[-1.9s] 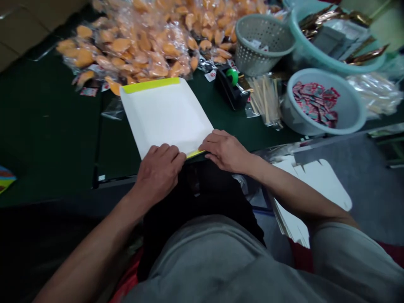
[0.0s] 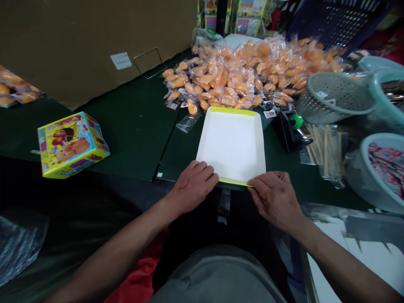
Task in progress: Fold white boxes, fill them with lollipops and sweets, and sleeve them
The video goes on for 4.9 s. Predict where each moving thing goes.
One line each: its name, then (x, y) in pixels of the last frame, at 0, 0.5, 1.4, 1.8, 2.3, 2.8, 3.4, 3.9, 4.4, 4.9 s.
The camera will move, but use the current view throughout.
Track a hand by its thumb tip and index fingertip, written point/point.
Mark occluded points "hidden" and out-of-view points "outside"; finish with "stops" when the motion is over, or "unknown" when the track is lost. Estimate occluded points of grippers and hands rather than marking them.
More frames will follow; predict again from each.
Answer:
white cardboard tray with yellow edges: (232, 145) (233, 152) (235, 150) (235, 150) (233, 147) (233, 149) (236, 154) (236, 154) (238, 155) (239, 158)
left hand: (211, 182)/(213, 182) (204, 185)/(203, 174) (206, 184)/(208, 189) (207, 186)/(213, 190) (218, 187)/(221, 189) (220, 189)/(216, 186) (222, 192)/(215, 193) (217, 190)/(207, 192) (211, 191)/(205, 187) (209, 188)/(205, 182)
right hand: (251, 190)/(247, 188) (250, 196)/(247, 196) (243, 194)/(240, 193) (244, 194)/(242, 196) (236, 191)/(237, 191) (234, 191)/(238, 193) (241, 198)/(247, 203) (246, 199)/(250, 201) (249, 200)/(251, 198) (268, 190)/(271, 180)

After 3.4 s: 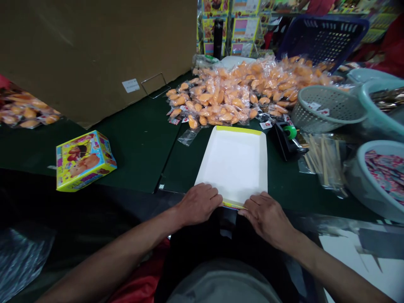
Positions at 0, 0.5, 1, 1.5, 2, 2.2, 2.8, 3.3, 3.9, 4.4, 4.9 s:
white cardboard tray with yellow edges: (234, 164) (234, 165) (236, 166) (237, 169) (237, 172) (231, 189) (148, 161) (146, 163) (148, 160) stops
left hand: (222, 203)/(215, 204) (216, 200)/(207, 203) (211, 201)/(204, 197) (209, 198)/(205, 193) (207, 203)/(210, 199) (191, 226)/(196, 223) (120, 201)/(116, 190) (128, 201)/(134, 200) (133, 199)/(134, 202) (139, 192)/(134, 199) (141, 192)/(136, 194)
right hand: (241, 209)/(247, 214) (245, 210)/(250, 212) (248, 211)/(251, 208) (266, 200)/(270, 190) (259, 197)/(264, 191) (255, 210)/(258, 204) (174, 169)/(178, 165) (170, 171)/(177, 160) (160, 195)/(161, 193) (153, 194)/(158, 194) (157, 191)/(162, 188)

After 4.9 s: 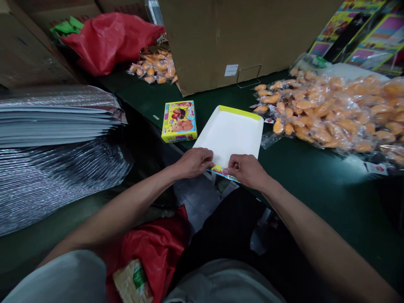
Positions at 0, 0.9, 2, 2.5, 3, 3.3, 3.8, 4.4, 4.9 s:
white cardboard tray with yellow edges: (230, 139) (231, 140) (232, 141) (232, 139) (232, 143) (232, 143) (234, 146) stops
colourful yellow printed sweet box: (179, 120) (179, 120) (179, 120) (179, 120) (180, 121) (178, 124) (230, 133) (260, 127) (255, 145)
left hand: (213, 165)/(208, 164) (224, 168)/(216, 168) (224, 169)/(217, 168) (208, 167)/(210, 171) (169, 126)/(160, 131) (166, 127)/(162, 131) (212, 154)/(207, 148) (211, 177)/(194, 161) (239, 166)/(224, 141)
right hand: (225, 172)/(230, 171) (237, 177)/(236, 173) (233, 183)/(238, 176) (234, 179)/(236, 179) (226, 182)/(232, 172) (233, 182)/(238, 173) (243, 161)/(258, 137) (275, 150)/(289, 130) (300, 173)/(306, 154)

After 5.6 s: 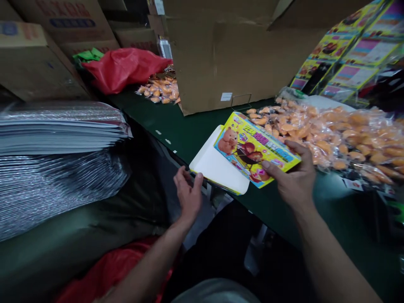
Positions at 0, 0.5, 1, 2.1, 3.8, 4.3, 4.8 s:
white cardboard tray with yellow edges: (216, 162) (231, 144) (228, 141) (220, 136) stops
colourful yellow printed sweet box: (256, 149) (214, 151) (203, 144) (195, 132) stops
white die-cut box blank with printed back: hidden hidden hidden outside hidden hidden (310, 224)
left hand: (199, 172)/(185, 166) (197, 160)/(190, 149) (190, 148)/(189, 143) (235, 239)/(240, 238) (269, 272)/(275, 279) outside/(321, 231) (257, 239)/(250, 235)
right hand: (265, 163)/(287, 144) (221, 169)/(229, 145) (206, 167)/(212, 140) (264, 264)/(265, 257) unknown

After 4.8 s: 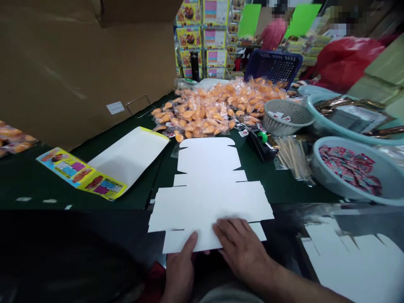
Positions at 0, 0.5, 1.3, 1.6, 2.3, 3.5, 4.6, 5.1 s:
white die-cut box blank with printed back: (210, 194) (218, 183) (219, 185) (224, 196) (232, 201) (208, 215) (206, 193) (219, 186)
left hand: (197, 230)/(195, 230) (216, 266)/(216, 257) (202, 237)/(211, 227) (203, 250)/(213, 241) (167, 225)/(156, 220) (182, 236)/(172, 220) unknown
right hand: (221, 243)/(214, 228) (241, 222)/(230, 211) (271, 202)/(275, 192) (284, 226)/(286, 228) (267, 232)/(269, 232) (262, 237)/(252, 239) (220, 224)/(224, 187) (232, 214)/(230, 185)

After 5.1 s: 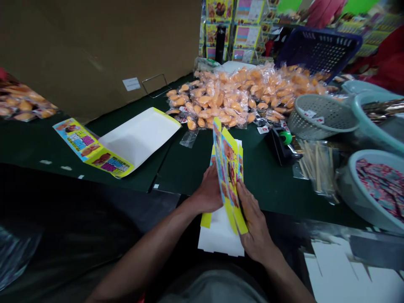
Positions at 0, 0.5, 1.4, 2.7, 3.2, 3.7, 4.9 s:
white die-cut box blank with printed back: (227, 187) (246, 185) (262, 180) (255, 169) (248, 165) (255, 162) (252, 162)
right hand: (236, 217)/(239, 186) (252, 204)/(257, 187) (268, 216)/(265, 214) (245, 193)/(251, 189) (252, 211)/(251, 186) (254, 190)/(258, 182) (252, 190)/(251, 187)

